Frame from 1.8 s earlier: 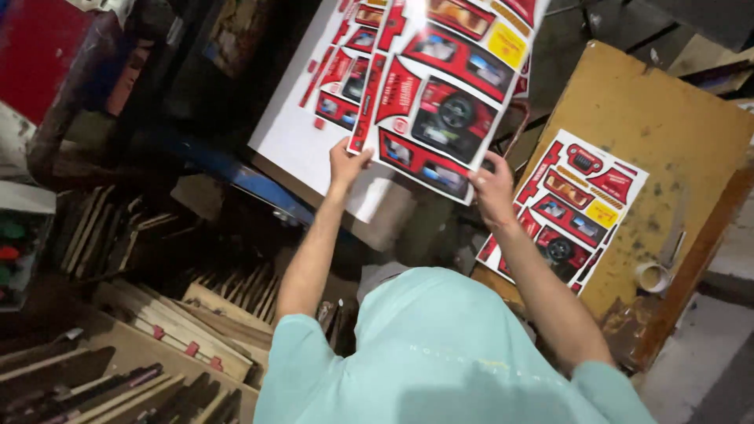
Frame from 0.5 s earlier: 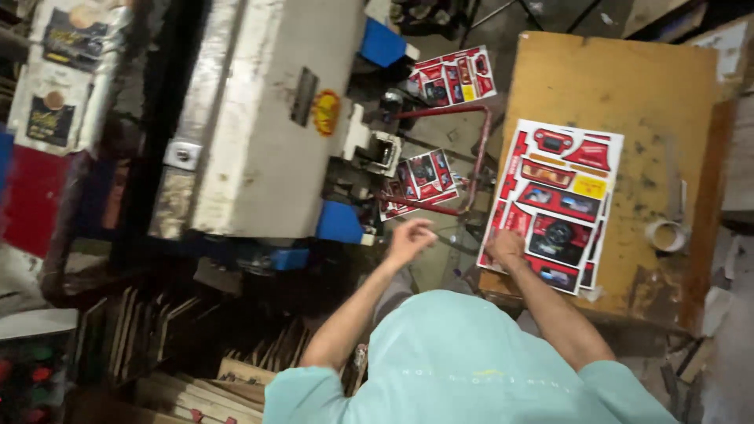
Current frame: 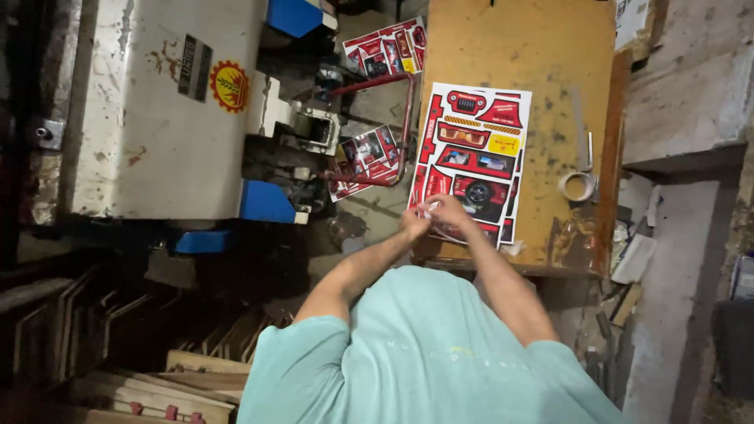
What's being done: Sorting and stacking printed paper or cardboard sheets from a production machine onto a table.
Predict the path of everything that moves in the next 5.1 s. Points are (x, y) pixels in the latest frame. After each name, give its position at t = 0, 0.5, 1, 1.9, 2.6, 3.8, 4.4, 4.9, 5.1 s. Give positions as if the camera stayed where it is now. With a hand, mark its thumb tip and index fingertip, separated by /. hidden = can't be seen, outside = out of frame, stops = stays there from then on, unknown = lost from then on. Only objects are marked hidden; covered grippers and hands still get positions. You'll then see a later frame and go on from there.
red car sticker sheet: (472, 161) (403, 121) (239, 84) hidden hidden hidden hidden hidden hidden
red car sticker sheet: hidden (501, 158) (501, 158) (492, 162) (457, 155) (246, 79) hidden hidden hidden
red car sticker sheet: hidden hidden hidden hidden hidden (424, 163) (480, 155) (456, 155) (445, 139)
left hand: (439, 219)/(426, 214) (350, 163)/(338, 145) (227, 153)/(223, 155) (301, 195)/(297, 184) (446, 189)/(440, 167) (229, 157)/(222, 157) (343, 200)/(340, 190) (439, 191)/(432, 184) (439, 185)/(438, 169)
right hand: (422, 209)/(426, 206) (438, 185)/(430, 180) (308, 134)/(312, 121) (415, 209)/(433, 211) (488, 216)/(484, 210) (332, 136)/(331, 126) (425, 206)/(433, 210) (478, 215)/(482, 208) (472, 212)/(465, 199)

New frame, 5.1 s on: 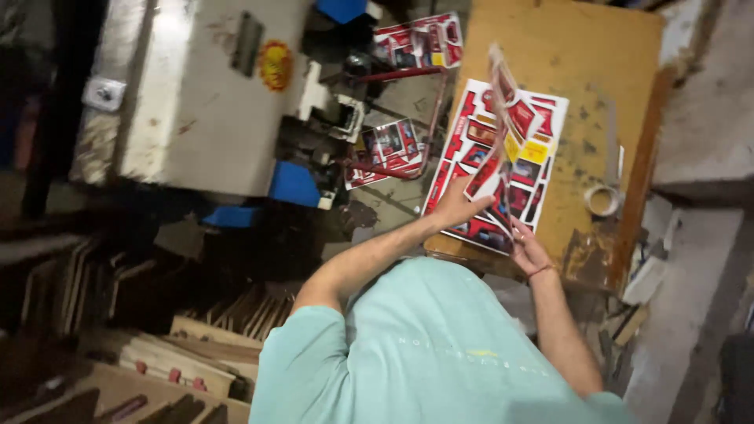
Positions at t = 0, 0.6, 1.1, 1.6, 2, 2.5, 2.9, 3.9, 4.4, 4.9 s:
red car sticker sheet: (501, 153) (300, 60) (314, 68) hidden hidden hidden (237, 59) hidden hidden hidden
red car sticker sheet: hidden (451, 153) (451, 153) (504, 164) (515, 161) (497, 150) (349, 64) (207, 62) stops
red car sticker sheet: hidden hidden hidden hidden hidden hidden (461, 155) (475, 145) (503, 159) (507, 155)
left hand: (492, 200)/(491, 184) (272, 135)/(268, 133) (270, 128)/(267, 130) (254, 162)/(246, 154) (444, 235)/(448, 218) (488, 195)/(485, 180) (310, 140)/(307, 130) (215, 151)/(209, 146) (430, 213)/(421, 200) (452, 197)/(450, 194)
right hand: (511, 229)/(505, 215) (351, 133)/(356, 119) (361, 123)/(357, 109) (431, 215)/(448, 215) (455, 208)/(461, 209) (517, 226)/(512, 215) (413, 148)/(417, 124) (427, 185)/(451, 168) (483, 227)/(504, 204) (499, 227)/(513, 215)

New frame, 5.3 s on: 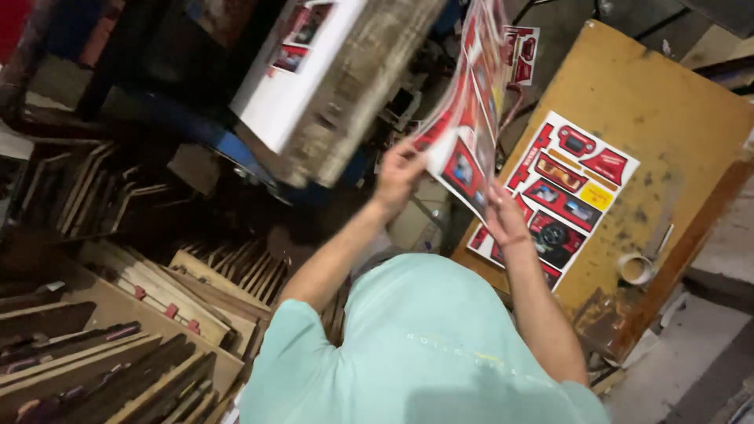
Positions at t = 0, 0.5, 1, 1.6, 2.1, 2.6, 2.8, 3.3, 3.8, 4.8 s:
red car sticker sheet: (471, 112) (399, 46) (334, 15) (334, 15) (334, 15) (334, 15) hidden hidden hidden hidden
red car sticker sheet: (557, 198) (557, 198) (557, 198) (577, 204) (555, 194) (463, 68) (404, 40) (383, 33) hidden hidden
red car sticker sheet: hidden hidden hidden hidden hidden (545, 190) (545, 190) (545, 190) (583, 210) (568, 173)
left hand: (425, 158)/(423, 160) (333, 93)/(326, 91) (284, 82)/(275, 71) (456, 225)/(459, 215) (524, 224)/(514, 214) (377, 122)/(375, 112) (340, 97)/(335, 96) (325, 100)/(324, 98) (382, 157)/(380, 143) (519, 202)/(517, 184)
right hand: (490, 186)/(480, 170) (425, 119)/(434, 105) (454, 130)/(456, 125) (494, 232)/(500, 235) (552, 258)/(555, 251) (477, 154)/(486, 127) (429, 115)/(440, 99) (435, 100)/(438, 87) (485, 232)/(511, 238) (539, 238)/(538, 214)

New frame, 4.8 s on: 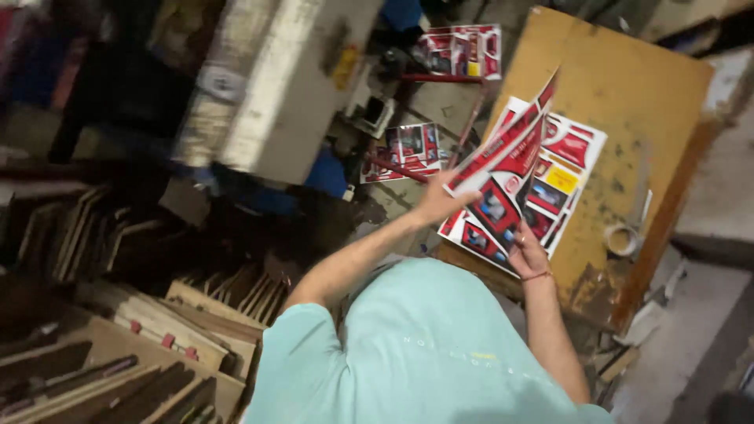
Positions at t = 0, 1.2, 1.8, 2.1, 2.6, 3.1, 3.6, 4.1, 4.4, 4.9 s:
red car sticker sheet: (512, 165) (245, 14) (245, 14) (245, 14) (245, 14) (245, 14) hidden hidden hidden hidden
red car sticker sheet: (548, 198) (548, 198) (537, 180) (521, 178) (468, 85) (332, 36) (285, 13) stops
red car sticker sheet: hidden hidden hidden hidden (536, 186) (536, 186) (536, 186) (534, 178) (530, 177) (511, 174)
left hand: (479, 197)/(477, 180) (270, 112)/(260, 99) (460, 241)/(463, 224) (497, 211)/(494, 201) (388, 151)/(385, 137) (299, 102)/(293, 104) (269, 110)/(260, 101) (407, 198)/(408, 184) (455, 238)/(454, 227) (485, 211)/(479, 205)
right hand: (512, 230)/(509, 206) (468, 169)/(470, 170) (475, 214)/(481, 217) (521, 238)/(527, 232) (481, 182)/(481, 163) (390, 119)/(396, 108) (459, 151)/(462, 153) (462, 210)/(472, 215) (462, 212)/(468, 210) (499, 214)/(501, 213)

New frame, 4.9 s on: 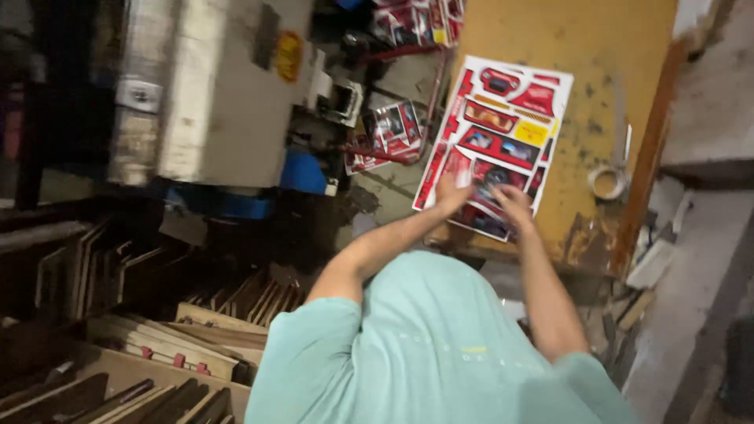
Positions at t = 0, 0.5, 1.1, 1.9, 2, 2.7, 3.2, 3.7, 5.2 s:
red car sticker sheet: (495, 147) (366, 48) (194, 28) (194, 28) (194, 28) (194, 28) (194, 28) hidden hidden
red car sticker sheet: hidden (513, 150) (513, 150) (523, 142) (518, 143) (375, 72) (305, 34) (226, 42) (226, 42)
red car sticker sheet: hidden hidden hidden hidden hidden (511, 139) (511, 139) (511, 139) (489, 131)
left hand: (475, 188)/(468, 183) (335, 119)/(328, 111) (235, 111)/(228, 112) (453, 221)/(453, 200) (474, 219)/(471, 200) (341, 126)/(331, 107) (271, 98)/(260, 99) (220, 115)/(206, 102) (434, 184)/(432, 179)
right hand: (492, 189)/(494, 188) (414, 126)/(425, 106) (340, 73)/(340, 66) (458, 182)/(464, 185) (466, 185)/(468, 186) (434, 144)/(431, 117) (353, 97)/(358, 82) (430, 125)/(438, 127) (515, 190)/(525, 179)

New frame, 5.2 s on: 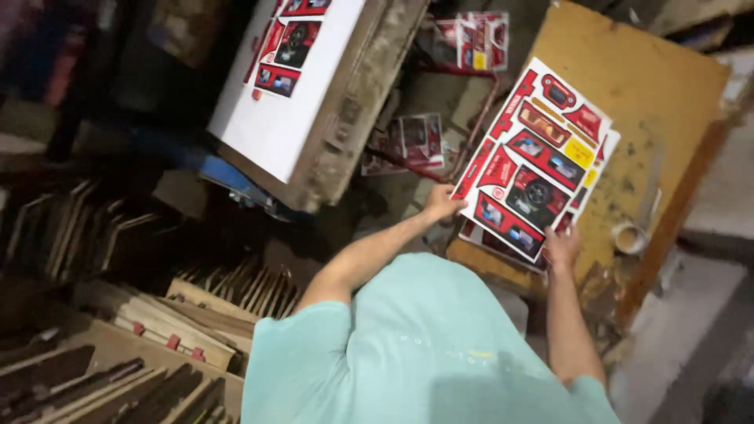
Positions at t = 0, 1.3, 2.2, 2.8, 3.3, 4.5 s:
red car sticker sheet: (533, 159) (620, 162) (523, 173) (379, 26) (363, 25) hidden
red car sticker sheet: hidden (548, 168) (548, 168) (548, 168) (548, 168) (515, 172)
left hand: (468, 201)/(467, 195) (476, 218)/(468, 202) (520, 186)/(518, 171) (310, 78)/(302, 75) (292, 85)/(284, 82) (502, 190)/(498, 181)
right hand: (547, 222)/(559, 213) (657, 199)/(664, 199) (524, 238)/(517, 230) (404, 91)/(414, 77) (456, 105)/(460, 103) (523, 232)/(525, 226)

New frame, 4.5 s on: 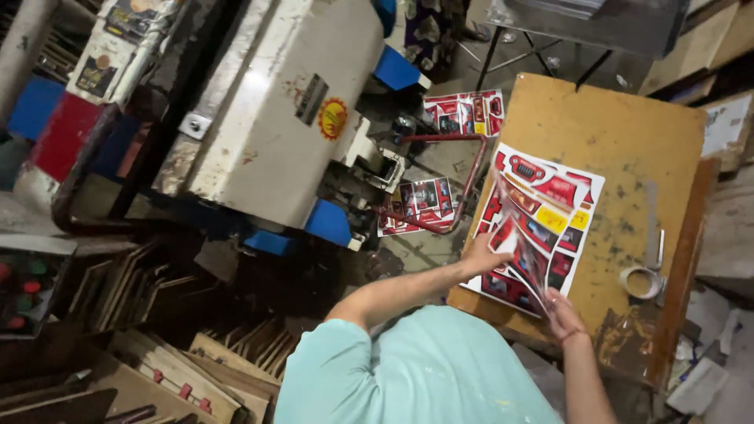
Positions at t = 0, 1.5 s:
red car sticker sheet: (524, 236) (292, 63)
left hand: (512, 254)/(509, 244) (317, 165)/(313, 156)
right hand: (541, 293)/(543, 286) (487, 245)/(509, 260)

